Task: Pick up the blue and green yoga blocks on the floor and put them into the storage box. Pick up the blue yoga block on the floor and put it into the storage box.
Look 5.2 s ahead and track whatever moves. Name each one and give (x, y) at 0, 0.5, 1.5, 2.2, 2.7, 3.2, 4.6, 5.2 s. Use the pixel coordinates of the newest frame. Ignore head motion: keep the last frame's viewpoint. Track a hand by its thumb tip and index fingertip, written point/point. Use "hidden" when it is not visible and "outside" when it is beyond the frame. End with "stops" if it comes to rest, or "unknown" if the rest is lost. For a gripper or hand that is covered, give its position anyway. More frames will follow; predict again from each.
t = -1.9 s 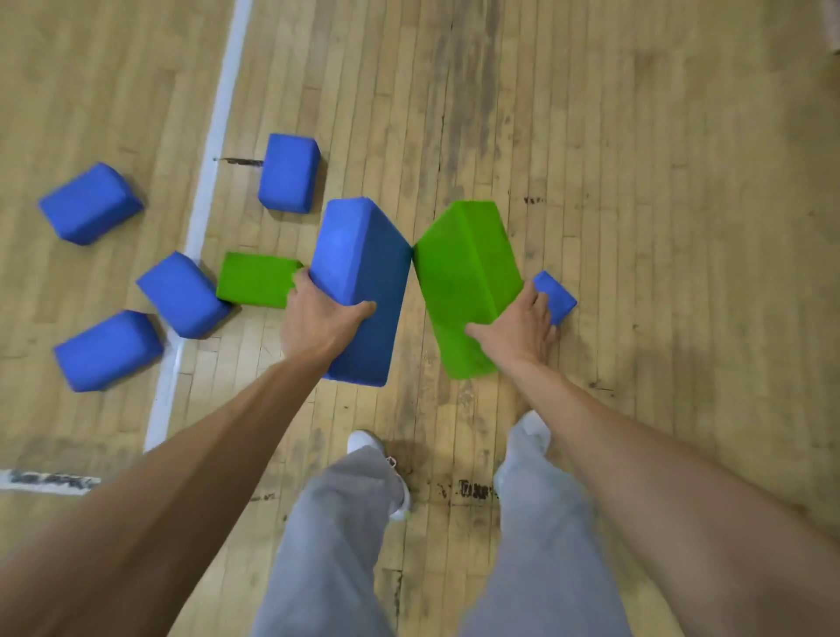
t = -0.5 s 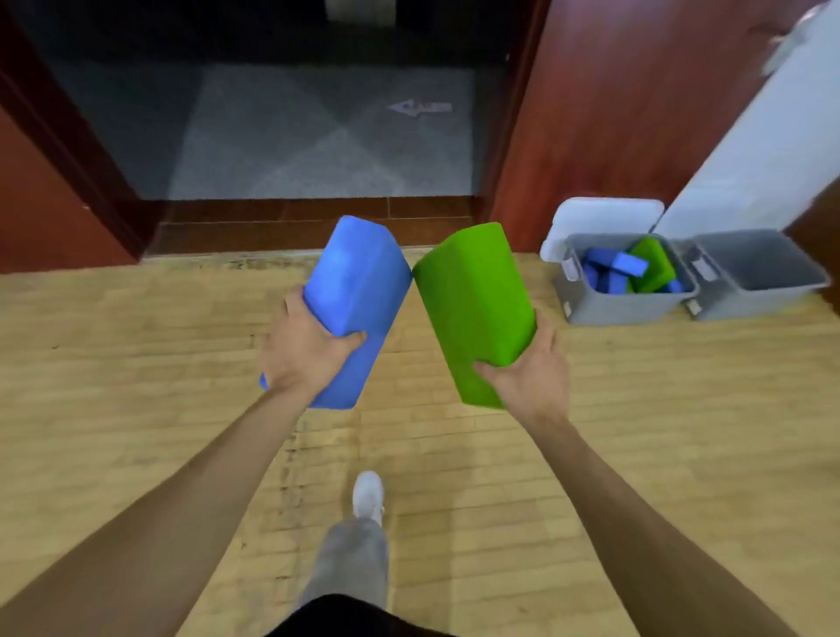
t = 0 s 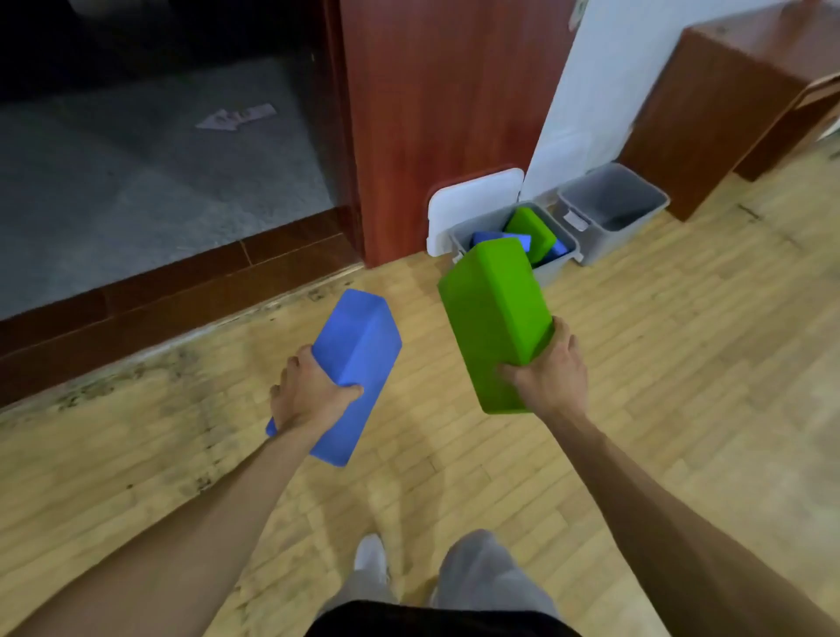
blue yoga block: (352, 374) (501, 262) (518, 150) (488, 230) (491, 236) (519, 169) hidden hidden
green yoga block: (496, 323) (608, 253) (589, 142) (517, 206) (515, 212) (538, 153) hidden hidden
left hand: (362, 383)/(315, 353) (510, 267)/(474, 244) (524, 145)/(495, 149) (476, 226)/(473, 240) (492, 235)/(484, 239) (508, 167)/(512, 168) outside outside
right hand: (495, 366)/(552, 319) (601, 276)/(646, 260) (588, 157)/(612, 150) (532, 203)/(530, 212) (537, 216)/(538, 219) (553, 175)/(553, 173) (719, 448)/(726, 447) outside

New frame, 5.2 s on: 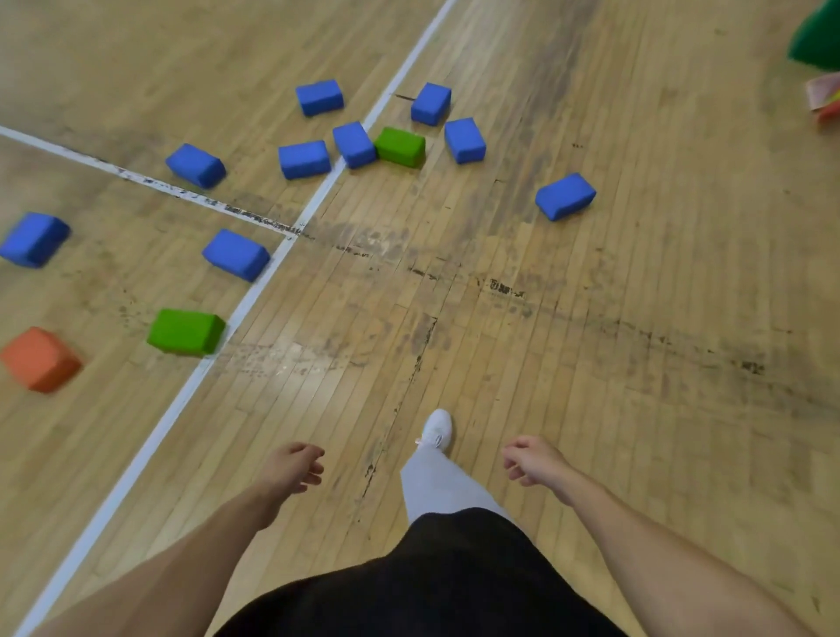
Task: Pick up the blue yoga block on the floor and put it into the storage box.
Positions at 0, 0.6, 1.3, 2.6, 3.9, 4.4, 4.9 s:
blue yoga block: (465, 139) (465, 139) (465, 139) (465, 136) (550, 163) (528, 153) (530, 30)
blue yoga block: (564, 196) (564, 196) (564, 196) (564, 196) (565, 200) (554, 178) (567, 52)
left hand: (315, 451)/(324, 458) (405, 204)/(411, 213) (464, 55)/(465, 66) (462, 138)/(451, 146) (534, 164)/(537, 148) (523, 151)/(519, 139) (526, 18)/(519, 6)
right hand: (504, 449)/(502, 457) (549, 240)/(545, 246) (563, 94)/(560, 95) (480, 139)/(484, 141) (557, 194)/(564, 212) (546, 166)/(557, 189) (558, 48)/(586, 50)

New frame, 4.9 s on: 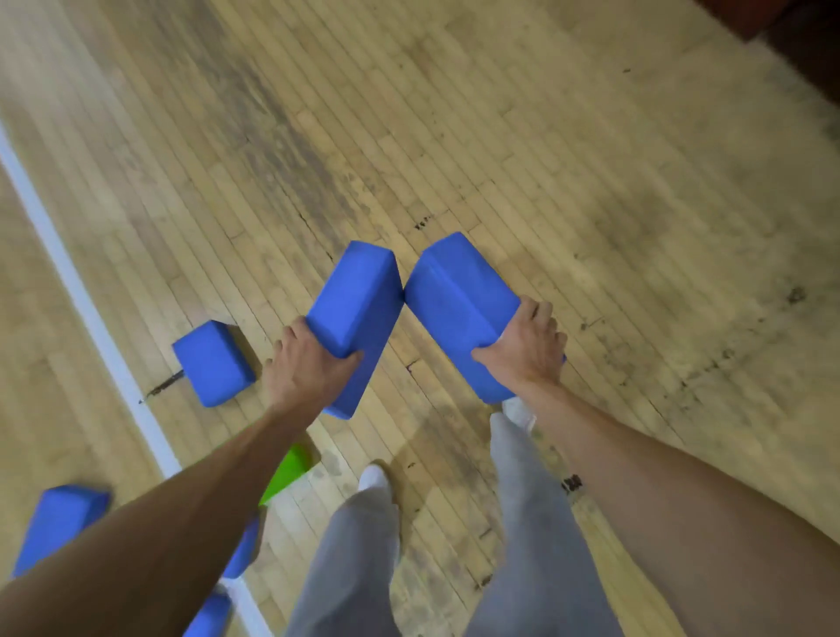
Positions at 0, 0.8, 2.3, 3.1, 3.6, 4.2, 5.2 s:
blue yoga block: (354, 319) outside hidden outside outside outside outside
blue yoga block: (470, 313) outside outside outside outside outside outside
left hand: (360, 350)/(306, 328) outside outside outside outside outside outside
right hand: (476, 349)/(520, 307) outside unknown

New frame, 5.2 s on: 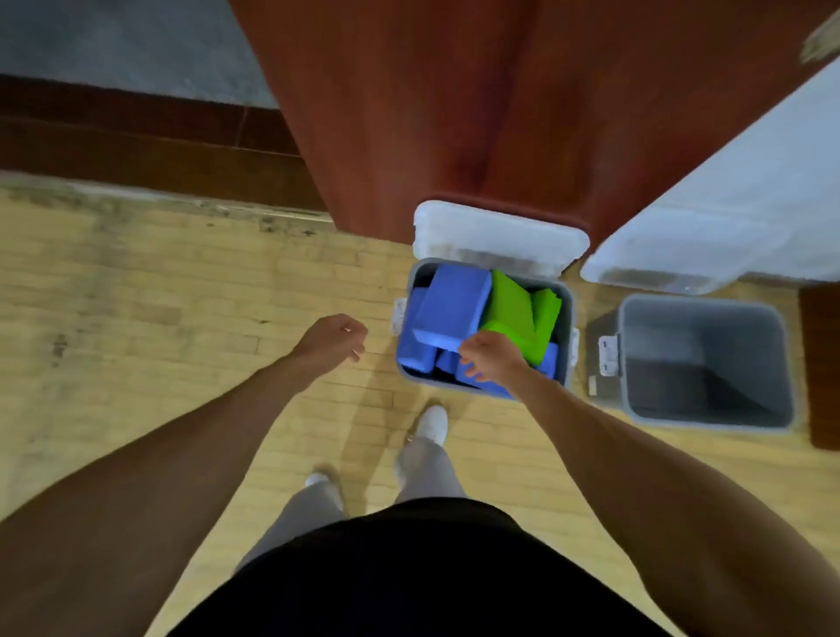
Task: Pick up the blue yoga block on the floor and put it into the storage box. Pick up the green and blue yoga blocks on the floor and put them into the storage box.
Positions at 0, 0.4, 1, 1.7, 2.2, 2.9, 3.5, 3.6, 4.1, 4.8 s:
left hand: (366, 331)/(367, 337) (134, 610)/(153, 601) outside outside outside outside outside outside outside outside
right hand: (465, 354)/(466, 363) (296, 455)/(298, 459) outside outside outside outside outside outside outside outside

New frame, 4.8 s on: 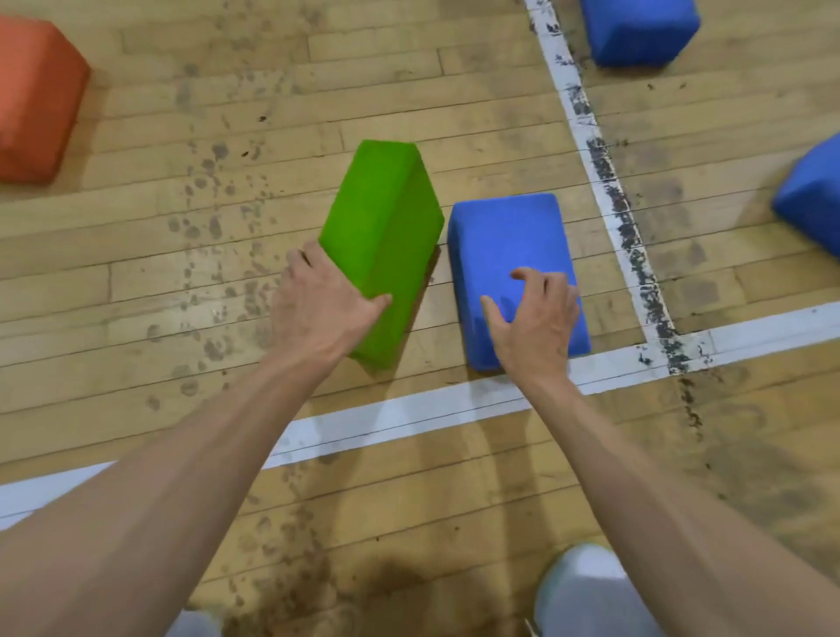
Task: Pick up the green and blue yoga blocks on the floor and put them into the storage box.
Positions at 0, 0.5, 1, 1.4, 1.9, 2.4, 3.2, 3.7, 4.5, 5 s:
green yoga block: (381, 247) (401, 264) (320, 288) hidden hidden hidden hidden hidden hidden hidden
blue yoga block: (516, 276) (498, 289) (470, 309) hidden hidden hidden hidden hidden hidden hidden
left hand: (393, 292)/(313, 244) (410, 306)/(337, 257) (334, 316)/(232, 266) unknown
right hand: (484, 300)/(517, 278) (499, 326)/(537, 326) (465, 386)/(545, 327) unknown

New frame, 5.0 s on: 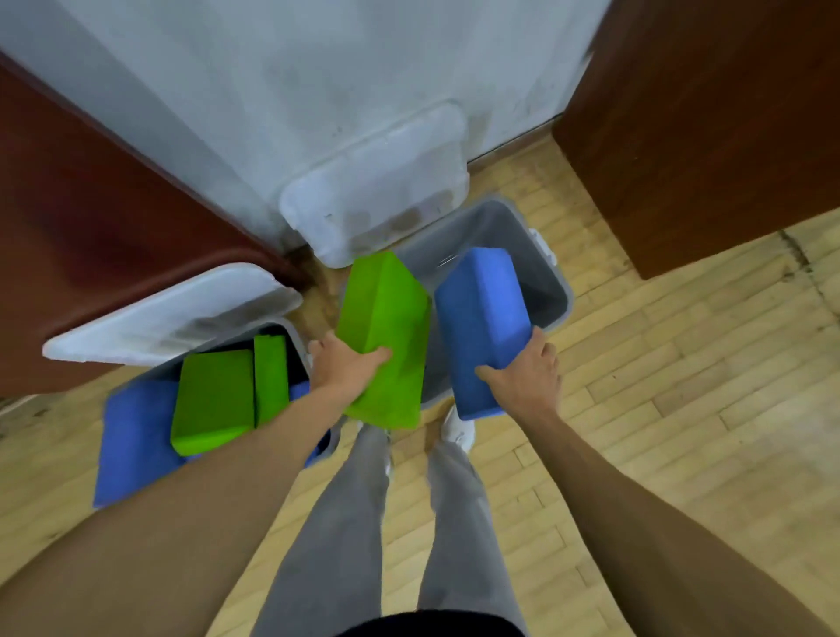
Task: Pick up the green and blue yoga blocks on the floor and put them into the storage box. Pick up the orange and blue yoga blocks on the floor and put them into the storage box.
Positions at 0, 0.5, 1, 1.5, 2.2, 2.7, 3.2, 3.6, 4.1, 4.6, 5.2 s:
green yoga block: (383, 338) (411, 314) (408, 308) (408, 308) hidden hidden hidden hidden hidden hidden hidden
blue yoga block: (483, 328) (458, 329) (438, 359) (438, 359) hidden hidden hidden hidden hidden hidden hidden
left hand: (391, 346)/(339, 339) (408, 321)/(396, 314) (347, 328)/(355, 336) (196, 628)/(214, 614) outside outside outside outside outside unknown
right hand: (477, 368)/(536, 330) (444, 331)/(463, 321) (424, 338)/(424, 335) (400, 460)/(407, 464) outside outside outside outside outside outside outside

